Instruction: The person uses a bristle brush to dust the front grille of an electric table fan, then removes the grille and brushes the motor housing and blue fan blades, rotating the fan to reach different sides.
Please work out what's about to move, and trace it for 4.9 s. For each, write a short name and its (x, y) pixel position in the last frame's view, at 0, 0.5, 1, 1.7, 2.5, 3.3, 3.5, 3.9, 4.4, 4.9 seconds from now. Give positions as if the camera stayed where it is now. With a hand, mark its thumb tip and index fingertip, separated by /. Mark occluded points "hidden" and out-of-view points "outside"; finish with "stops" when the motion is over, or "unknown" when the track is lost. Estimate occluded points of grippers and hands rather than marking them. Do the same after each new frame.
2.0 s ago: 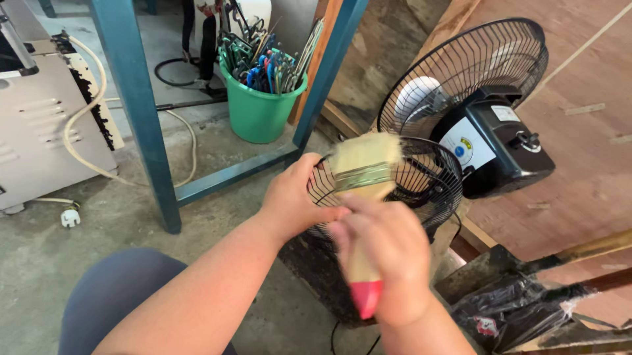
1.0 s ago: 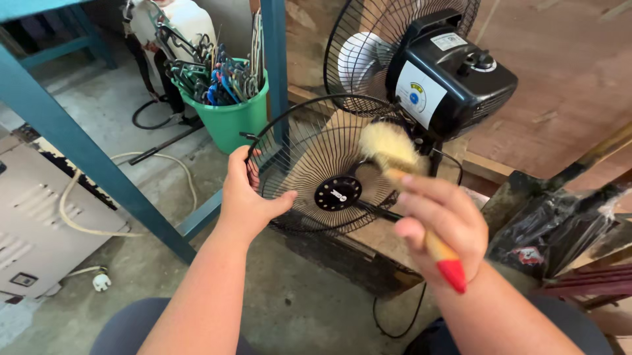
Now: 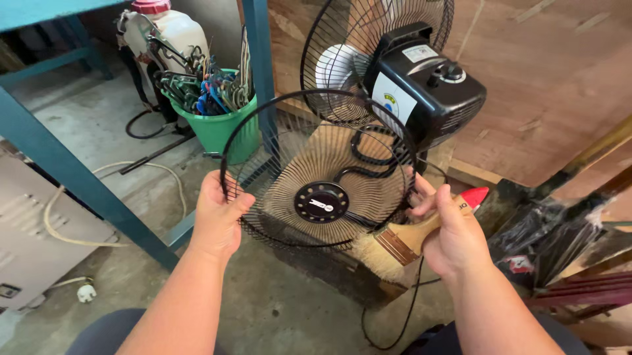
round black wire fan grille: (319, 184) (352, 202) (341, 201) (334, 205) (382, 189) (344, 203) (333, 202) (341, 199) (337, 192) (337, 189)
wooden bristle brush with red tip: (415, 235) (449, 232) (446, 227) (340, 236) (283, 241) (440, 202) (355, 238) (452, 217) (345, 264) (332, 272)
left hand: (252, 197)/(232, 177) (282, 204)/(231, 148) (302, 222)/(259, 151) (308, 223)/(266, 162) (309, 222)/(272, 162) (304, 224)/(267, 166) (305, 222)/(265, 164) (305, 219)/(261, 164) (305, 220)/(263, 164) (303, 218)/(268, 165)
right hand: (444, 188)/(427, 216) (460, 184)/(452, 179) (451, 181)/(442, 177) (307, 312)/(315, 239) (228, 299)/(259, 266) (433, 207)/(422, 207) (317, 275)/(336, 251) (485, 219)/(437, 220) (295, 307)/(319, 280) (283, 334)/(306, 295)

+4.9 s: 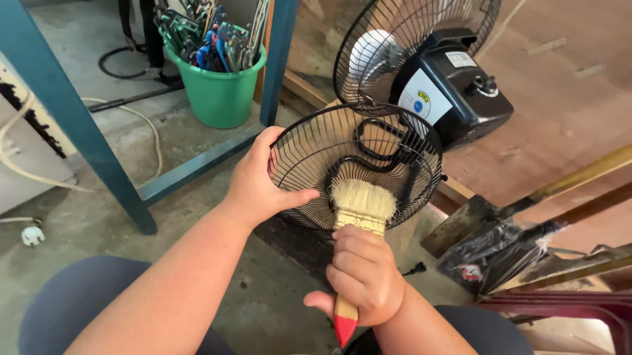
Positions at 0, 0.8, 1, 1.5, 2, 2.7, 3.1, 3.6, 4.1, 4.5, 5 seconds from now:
round black wire fan grille: (354, 174) (346, 181) (351, 183) (349, 173) (350, 174) (342, 165) (337, 167) (317, 167) (327, 183) (327, 192) (323, 197)
wooden bristle brush with red tip: (355, 251) (384, 256) (435, 179) (353, 242) (410, 219) (389, 224) (372, 254) (458, 227) (401, 257) (426, 238) (428, 206)
left hand: (313, 196)/(286, 136) (312, 195)/(280, 127) (312, 196)/(281, 128) (310, 192)/(278, 130) (309, 188)/(274, 126) (303, 177)/(265, 123) (295, 176)/(260, 127) (233, 133)/(233, 152) (199, 126)/(227, 151) (252, 149)/(255, 128) (274, 156)/(272, 127)
right hand: (299, 307)/(326, 271) (332, 321)/(353, 269) (420, 214)/(409, 186) (303, 292)/(331, 267) (375, 265)/(383, 234) (357, 258)/(364, 237) (343, 274)/(354, 260) (469, 207)/(458, 216) (403, 229)/(405, 191) (410, 227)/(404, 198) (420, 228)/(425, 215)

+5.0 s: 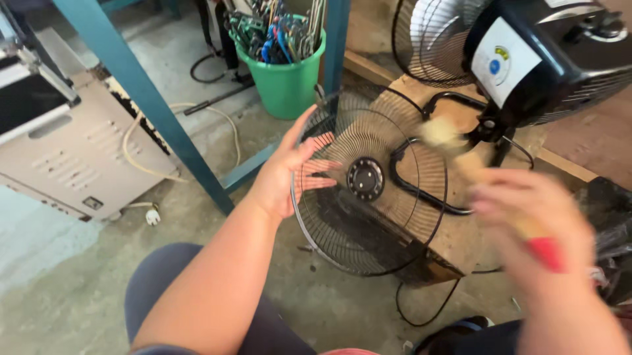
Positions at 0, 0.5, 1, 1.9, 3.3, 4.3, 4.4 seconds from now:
round black wire fan grille: (367, 179) (382, 181) (385, 181) (392, 183) (401, 163) (379, 164) (379, 164)
wooden bristle brush with red tip: (489, 187) (415, 167) (437, 171) (449, 174) (428, 202) (429, 197) (437, 188)
left hand: (312, 140)/(312, 110) (332, 150)/(336, 111) (329, 161)/(335, 111) (340, 156)/(346, 112) (337, 142)/(341, 109) (326, 155)/(330, 107) (326, 153)/(329, 106)
right hand: (479, 213)/(483, 197) (404, 197)/(407, 183) (436, 184)/(431, 181) (443, 195)/(436, 187) (418, 218)/(404, 200) (423, 208)/(421, 192) (430, 209)/(429, 190)

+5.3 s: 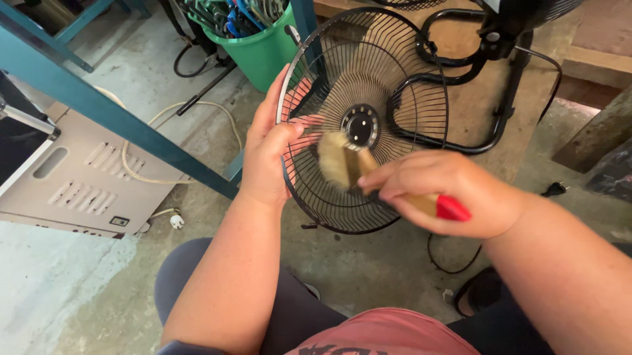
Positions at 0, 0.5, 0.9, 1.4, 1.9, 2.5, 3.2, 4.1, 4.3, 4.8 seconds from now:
round black wire fan grille: (361, 124) (366, 125) (361, 126) (357, 123) (350, 122) (344, 118) (338, 118) (318, 138) stops
wooden bristle brush with red tip: (387, 181) (371, 221) (419, 153) (426, 139) (427, 143) (419, 154) (377, 180) (403, 186) (397, 167) (401, 179)
left hand: (294, 127)/(289, 66) (298, 130)/(294, 69) (299, 131)/(295, 70) (293, 126)/(286, 65) (285, 125)/(281, 65) (277, 125)/(270, 67) (276, 127)/(267, 67) (275, 133)/(256, 78) (281, 134)/(262, 78) (279, 131)/(262, 77)
right hand: (387, 212)/(380, 204) (381, 244)/(379, 243) (426, 185)/(419, 178) (420, 173)/(417, 160) (424, 170)/(420, 167) (418, 183)/(412, 173) (399, 203)/(399, 201) (409, 177)/(407, 187) (408, 168)/(404, 175) (400, 160)/(399, 172)

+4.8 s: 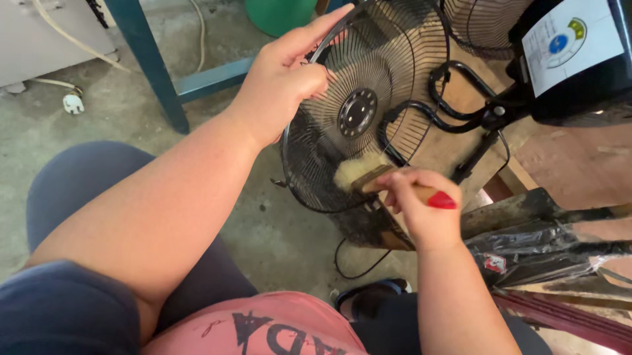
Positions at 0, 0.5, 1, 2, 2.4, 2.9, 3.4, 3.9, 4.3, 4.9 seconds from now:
round black wire fan grille: (359, 108) (364, 109) (365, 115) (361, 86) (381, 74) (360, 83) (360, 105) (367, 109) (369, 111) (378, 108)
wooden bristle brush with red tip: (393, 185) (391, 179) (416, 160) (414, 161) (414, 161) (404, 169) (425, 154) (412, 165) (411, 179) (399, 184)
left hand: (322, 76)/(343, 10) (321, 77)/(341, 11) (320, 78)/(339, 17) (292, 10)/outside (278, 64)/(297, 15) (320, 93)/(294, 40) (324, 65)/(331, 16) (324, 79)/(342, 19) (324, 78)/(338, 21) (323, 78)/(347, 12)
right hand: (402, 169)/(395, 179) (400, 168)/(393, 175) (411, 156)/(407, 164) (409, 161)/(409, 167) (409, 157)/(410, 161) (394, 171)/(398, 173) (431, 165)/(427, 169) (414, 172)/(414, 180) (411, 170)/(411, 181) (397, 163)/(401, 175)

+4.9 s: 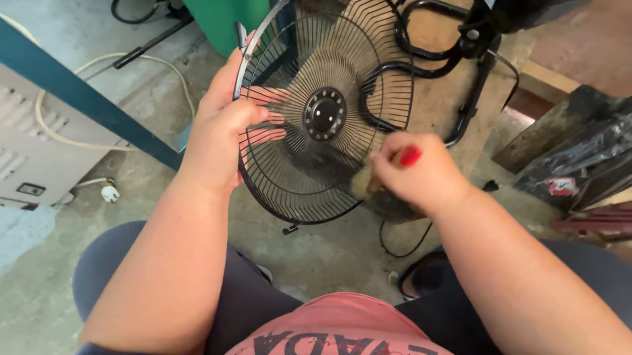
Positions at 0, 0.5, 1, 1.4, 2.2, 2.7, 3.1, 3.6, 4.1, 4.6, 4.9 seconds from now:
round black wire fan grille: (325, 112) (326, 110) (332, 115) (328, 119) (330, 116) (329, 114) (331, 117) (321, 122) (316, 122) stops
wooden bristle brush with red tip: (383, 172) (404, 130) (419, 108) (416, 114) (384, 150) (393, 135) (413, 128) (401, 128) (374, 155) (383, 160) (382, 162)
left hand: (256, 112)/(254, 37) (254, 115)/(253, 45) (254, 120)/(258, 47) (252, 124)/(260, 52) (257, 125)/(262, 44) (257, 126)/(259, 47) (257, 127)/(264, 47) (251, 123)/(256, 51) (250, 122)/(257, 45) (255, 117)/(254, 45) (259, 122)/(257, 47)
right hand: (372, 152)/(382, 161) (396, 135)/(401, 139) (406, 135)/(397, 106) (398, 159)/(389, 134) (376, 176)/(377, 167) (393, 164)/(389, 162) (411, 148)/(407, 143) (395, 156)/(391, 149) (368, 181)/(366, 174) (373, 175)/(372, 171) (375, 168)/(376, 166)

